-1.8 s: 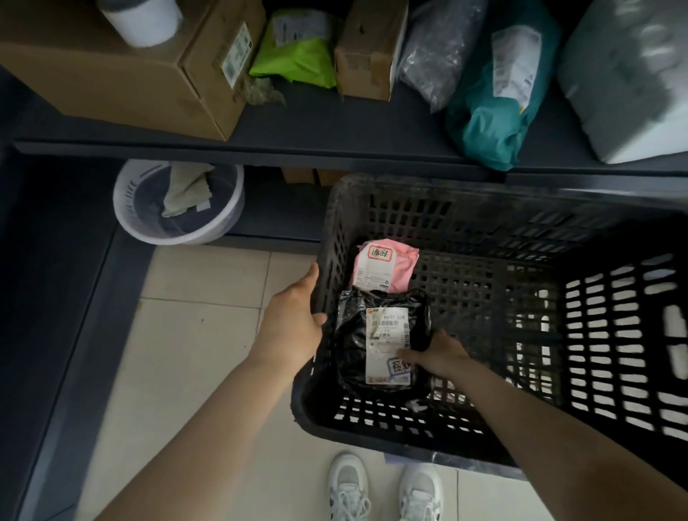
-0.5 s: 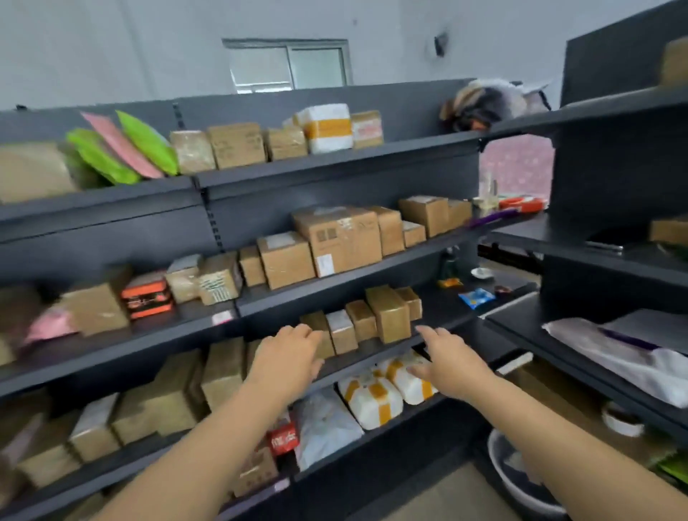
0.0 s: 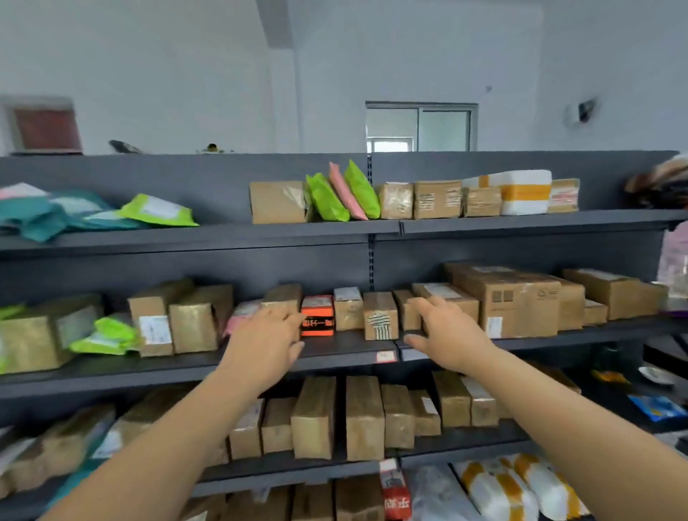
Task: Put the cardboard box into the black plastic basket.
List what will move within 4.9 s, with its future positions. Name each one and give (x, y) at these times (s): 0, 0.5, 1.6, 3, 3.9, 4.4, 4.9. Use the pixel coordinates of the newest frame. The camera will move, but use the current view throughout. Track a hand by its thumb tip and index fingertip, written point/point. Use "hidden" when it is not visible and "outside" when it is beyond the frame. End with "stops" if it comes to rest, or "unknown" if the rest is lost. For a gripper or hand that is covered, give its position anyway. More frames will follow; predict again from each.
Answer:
plain cardboard box with clear tape: (279, 202) (279, 202) (270, 204) (218, 192) (206, 204) stops
lime green mailer bag: (326, 199) (326, 199) (326, 199) (326, 199) (326, 199) (282, 207) (284, 210)
pink mailer bag: (346, 192) (346, 192) (346, 192) (346, 192) (309, 187) (305, 204) (305, 204)
left hand: (303, 342)/(303, 315) (260, 280)/(259, 255) (257, 196)/(246, 179) (209, 193)/(187, 171) (245, 197)/(238, 177) (267, 217)/(265, 205) (256, 215)/(248, 230)
right hand: (402, 332)/(405, 293) (310, 261)/(312, 233) (274, 200)/(287, 178) (232, 209)/(241, 178) (311, 201)/(315, 181) (273, 218)/(275, 221) (287, 217)/(294, 200)

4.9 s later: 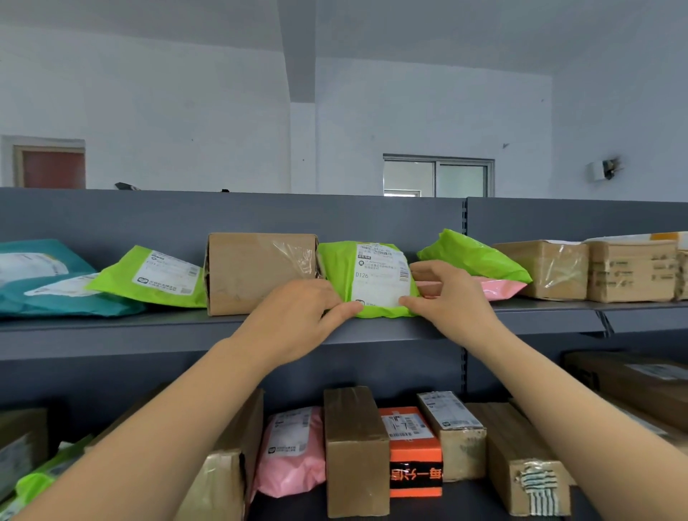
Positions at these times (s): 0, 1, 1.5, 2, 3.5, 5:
lime green mailer bag: (368, 278) (360, 272) (339, 277) stops
pink mailer bag: (498, 288) (456, 266) (430, 279) (440, 274) (429, 242) (427, 247)
lime green mailer bag: (473, 256) (473, 256) (473, 256) (473, 256) (503, 281) (526, 257)
left hand: (363, 302)/(330, 323) (395, 294)/(377, 300) (367, 216)/(381, 244) (390, 287)/(372, 236) (375, 250)/(346, 204) (384, 247)/(384, 222)
right hand: (399, 298)/(405, 268) (496, 267)/(497, 278) (458, 315)/(458, 313) (460, 339)/(454, 336) (543, 275)/(534, 273) (556, 277)/(554, 264)

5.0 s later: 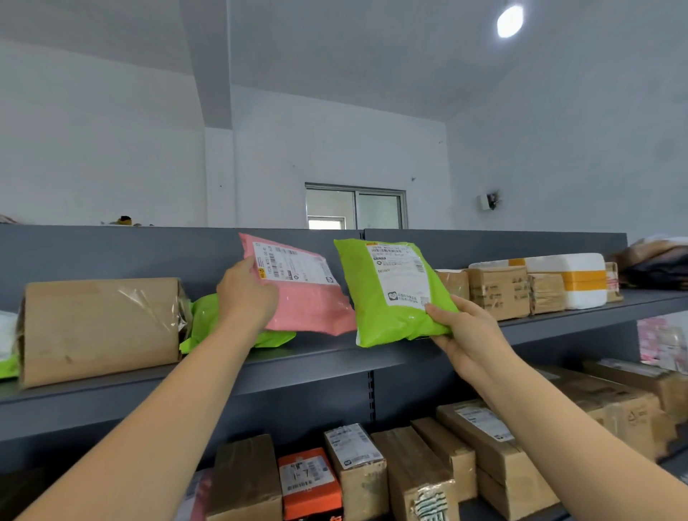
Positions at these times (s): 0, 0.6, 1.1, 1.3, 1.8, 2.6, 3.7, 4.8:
pink mailer bag: (298, 287) (289, 311) stops
lime green mailer bag: (393, 291) (337, 286) (368, 305) (369, 306) (351, 301) (328, 300) stops
small cardboard box with shiny tape: (454, 286) (454, 286) (454, 286) (454, 286) (462, 286) (463, 275) (430, 297) (434, 298)
cardboard box with printed text and tape patches: (500, 292) (500, 292) (500, 292) (500, 292) (500, 292) (500, 292) (478, 294) (486, 295)
left hand: (263, 286)/(266, 259) (348, 303)/(336, 263) (336, 305)/(369, 283) (372, 308)/(377, 287) (439, 272)/(414, 273) (457, 306)/(430, 268) (436, 287)/(414, 264) (427, 296)/(412, 277)
right hand: (423, 307)/(424, 293) (368, 293)/(373, 282) (417, 275)/(425, 264) (438, 273)/(449, 239) (451, 291)/(450, 271) (480, 302)/(478, 261) (476, 288)/(497, 267) (477, 295)/(487, 260)

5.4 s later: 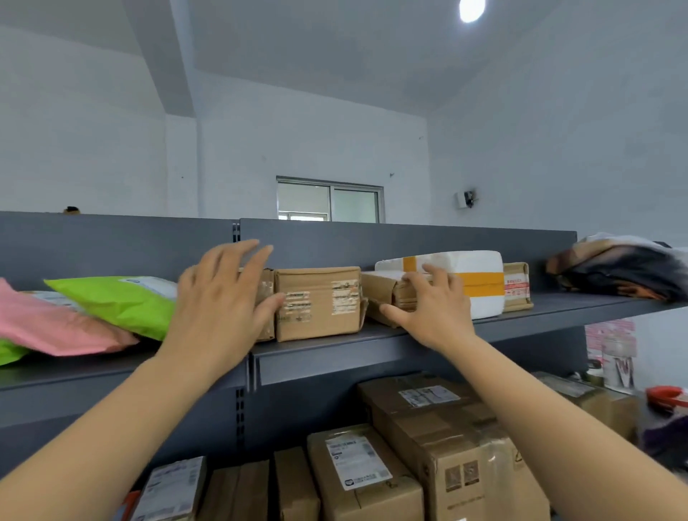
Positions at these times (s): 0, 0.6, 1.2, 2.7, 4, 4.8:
cardboard box with printed text and tape patches: (317, 303) (330, 299) (329, 301) (336, 301) stops
flat wrinkled cardboard box with handwriting: (392, 298) (414, 264) (406, 272) (388, 299) stops
white foam box with yellow tape: (468, 283) (468, 283) (468, 283) (465, 230) (466, 273) (462, 286)
cardboard box with red-print tape and blue stamp: (516, 286) (516, 286) (516, 286) (516, 286) (516, 286) (496, 284)
left hand: (280, 292)/(261, 250) (362, 298)/(332, 271) (363, 289)/(335, 265) (457, 269)/(423, 249) (467, 282)/(435, 239) (466, 270)/(447, 240)
right hand: (383, 303)/(405, 274) (398, 314)/(429, 276) (389, 283)/(407, 263) (452, 306)/(494, 265) (481, 262)/(495, 235) (486, 286)/(503, 260)

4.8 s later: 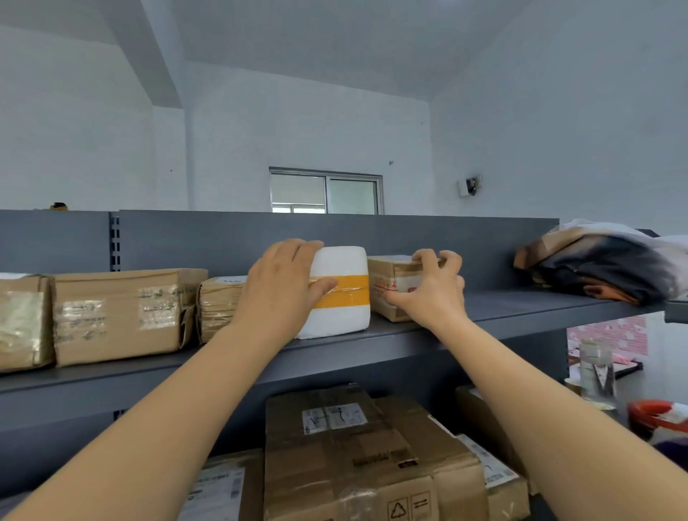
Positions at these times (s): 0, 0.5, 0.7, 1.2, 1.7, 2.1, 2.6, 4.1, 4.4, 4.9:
cardboard box with red-print tape and blue stamp: (398, 287) (424, 250) (435, 250) (459, 298) outside hidden hidden hidden hidden hidden
left hand: (335, 271)/(319, 232) (331, 273)/(318, 233) (333, 275)/(320, 229) (454, 319)/(393, 283) outside unknown
right hand: (386, 289)/(413, 255) (408, 313)/(447, 264) (414, 309)/(457, 265) (437, 398)/(525, 335) unknown

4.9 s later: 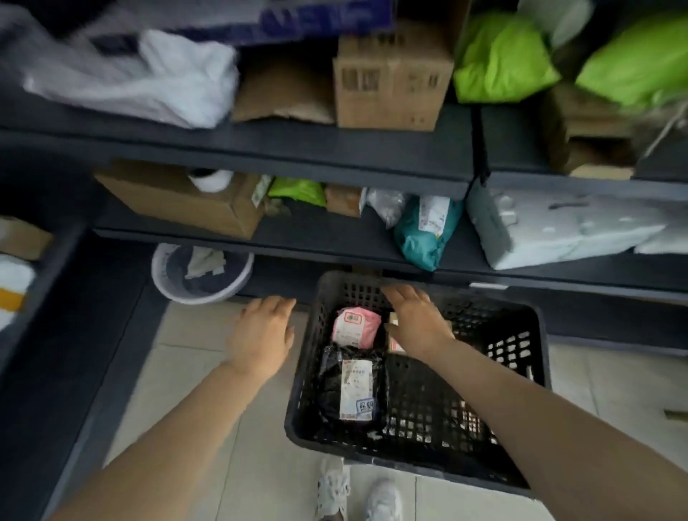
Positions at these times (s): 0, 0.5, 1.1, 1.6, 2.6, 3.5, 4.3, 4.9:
left hand: (290, 323)/(291, 294) outside unknown
right hand: (388, 321)/(382, 281) (17, 190)/outside unknown

